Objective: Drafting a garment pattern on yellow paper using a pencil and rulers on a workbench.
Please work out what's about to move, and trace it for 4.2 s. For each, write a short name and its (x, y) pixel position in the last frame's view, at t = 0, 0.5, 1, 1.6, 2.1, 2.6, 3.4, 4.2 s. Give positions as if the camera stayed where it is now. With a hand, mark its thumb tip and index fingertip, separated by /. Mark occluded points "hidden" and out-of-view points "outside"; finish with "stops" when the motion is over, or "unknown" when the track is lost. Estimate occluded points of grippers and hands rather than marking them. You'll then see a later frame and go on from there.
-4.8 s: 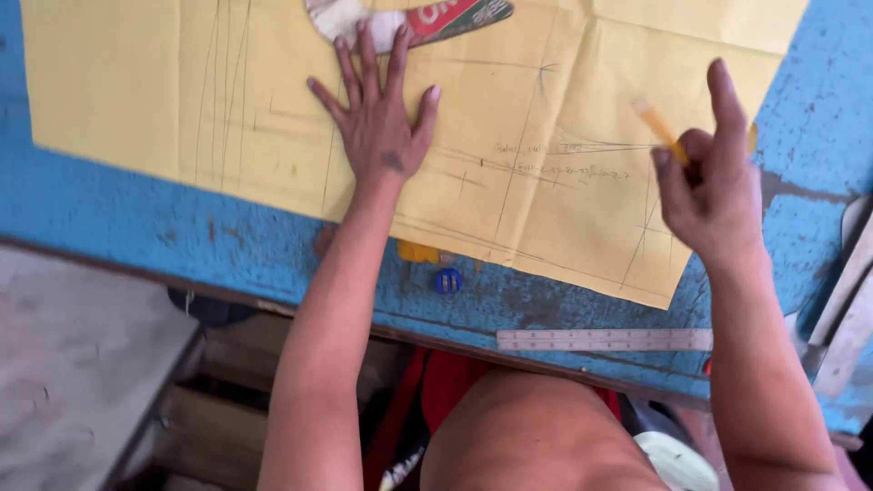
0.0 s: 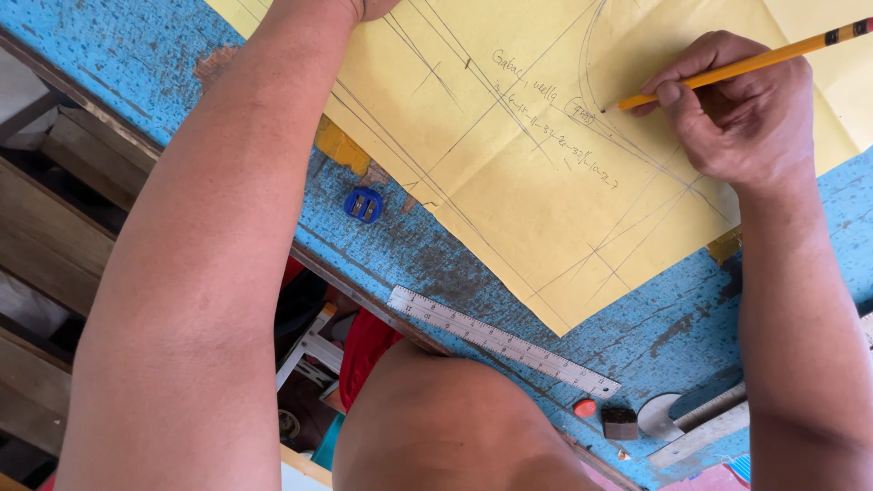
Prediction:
yellow pencil: (743, 67) (747, 61) (771, 47) (710, 300) (508, 400) stops
red and white cardboard curve template: hidden hidden hidden outside (277, 95) (189, 182) stops
yellow pattern paper: (546, 123) (546, 123) (546, 123) (546, 123) (546, 123) outside outside outside
pink measuring tape: hidden hidden hidden hidden hidden (687, 462) (687, 462) outside
right hand: (663, 80)/(651, 94) (671, 83)/(655, 94) (723, 80)/(698, 110) (700, 323)/(718, 326) (637, 308)/(705, 303) (457, 208)/(513, 190) outside (732, 468)/(719, 473)

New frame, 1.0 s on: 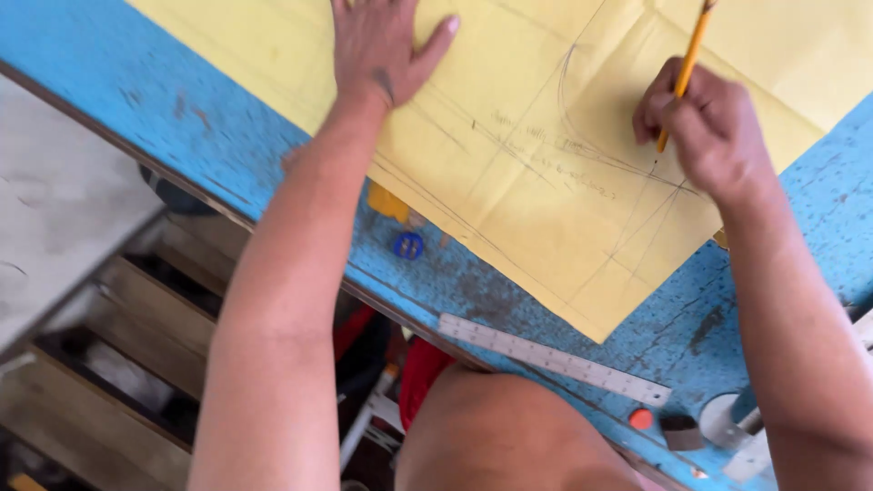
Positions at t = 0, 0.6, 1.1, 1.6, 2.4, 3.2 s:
yellow pencil: (685, 75) (733, 295) (535, 394) stops
red and white cardboard curve template: hidden outside (330, 173) (270, 247) stops
yellow pattern paper: (518, 123) (518, 123) (518, 123) (343, 12) (461, 20) (461, 20)
left hand: (459, 13)/outside outside (311, 177)/(307, 127) (245, 128)/(258, 79) (292, 274)/(321, 235) (373, 355)/(393, 311)
right hand: (658, 104)/(649, 129) (724, 316)/(744, 318) (631, 295)/(684, 281) (468, 234)/(512, 214) outside outside

